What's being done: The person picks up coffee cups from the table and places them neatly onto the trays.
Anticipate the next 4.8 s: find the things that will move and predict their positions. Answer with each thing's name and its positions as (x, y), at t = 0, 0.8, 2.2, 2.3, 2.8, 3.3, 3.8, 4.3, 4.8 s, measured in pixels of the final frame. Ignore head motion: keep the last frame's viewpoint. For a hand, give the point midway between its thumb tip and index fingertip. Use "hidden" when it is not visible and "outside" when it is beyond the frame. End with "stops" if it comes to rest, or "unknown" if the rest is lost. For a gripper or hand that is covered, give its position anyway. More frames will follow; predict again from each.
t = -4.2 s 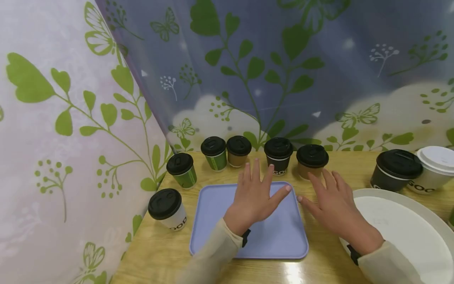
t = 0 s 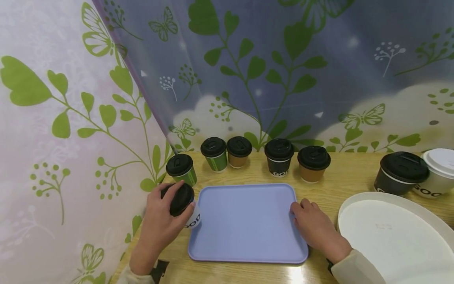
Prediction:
white paper cup with black lid: (184, 205) (193, 204) (201, 203) (202, 203) (202, 206) (205, 202) (207, 200) stops
left hand: (191, 191) (198, 188) (206, 188) (207, 188) (208, 190) (209, 188) (211, 187) stops

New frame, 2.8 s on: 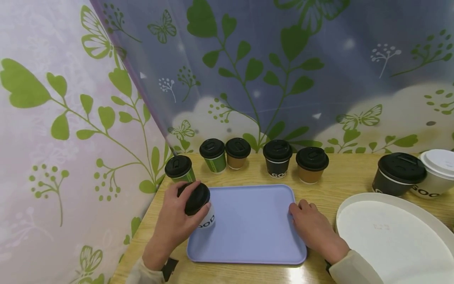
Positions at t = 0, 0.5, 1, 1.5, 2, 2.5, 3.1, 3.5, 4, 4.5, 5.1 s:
white paper cup with black lid: (199, 206) (201, 203) (202, 201) stops
left hand: (206, 191) (208, 189) (210, 188) (212, 186) stops

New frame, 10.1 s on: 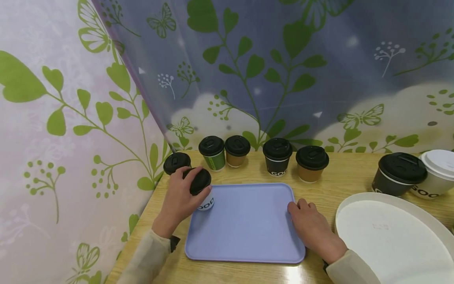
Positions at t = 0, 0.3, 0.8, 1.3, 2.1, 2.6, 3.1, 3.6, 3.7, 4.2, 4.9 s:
left hand: (208, 176) (209, 176) (210, 175) (211, 175) (211, 176) (212, 176) (211, 175) (194, 159) (191, 158) (178, 156) (179, 155)

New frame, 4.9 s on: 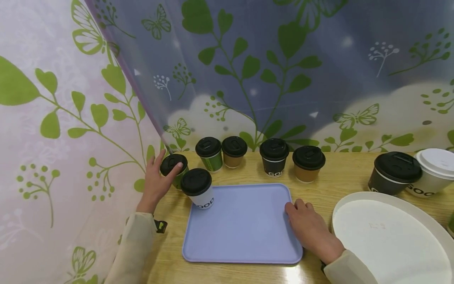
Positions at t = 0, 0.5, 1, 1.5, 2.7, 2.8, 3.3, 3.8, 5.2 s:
green paper cup with black lid: (176, 170) (177, 170) (177, 170) (177, 170) (159, 173) (158, 173) (157, 180) (159, 209) (187, 228)
left hand: (176, 157) (178, 158) (180, 160) (181, 161) (161, 159) (159, 159) (157, 164) (160, 191) (192, 214)

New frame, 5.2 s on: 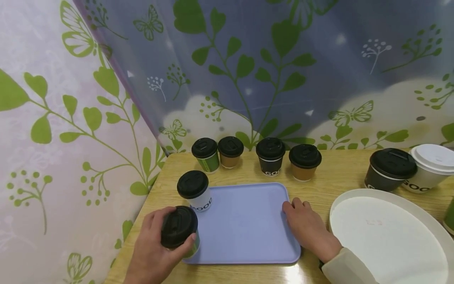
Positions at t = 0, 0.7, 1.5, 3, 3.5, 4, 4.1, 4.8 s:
green paper cup with black lid: (182, 232) (186, 224) (189, 223) (190, 227) stops
left hand: (189, 217) (193, 211) (195, 210) (197, 215) (197, 217) (187, 207) (184, 201) (185, 156)

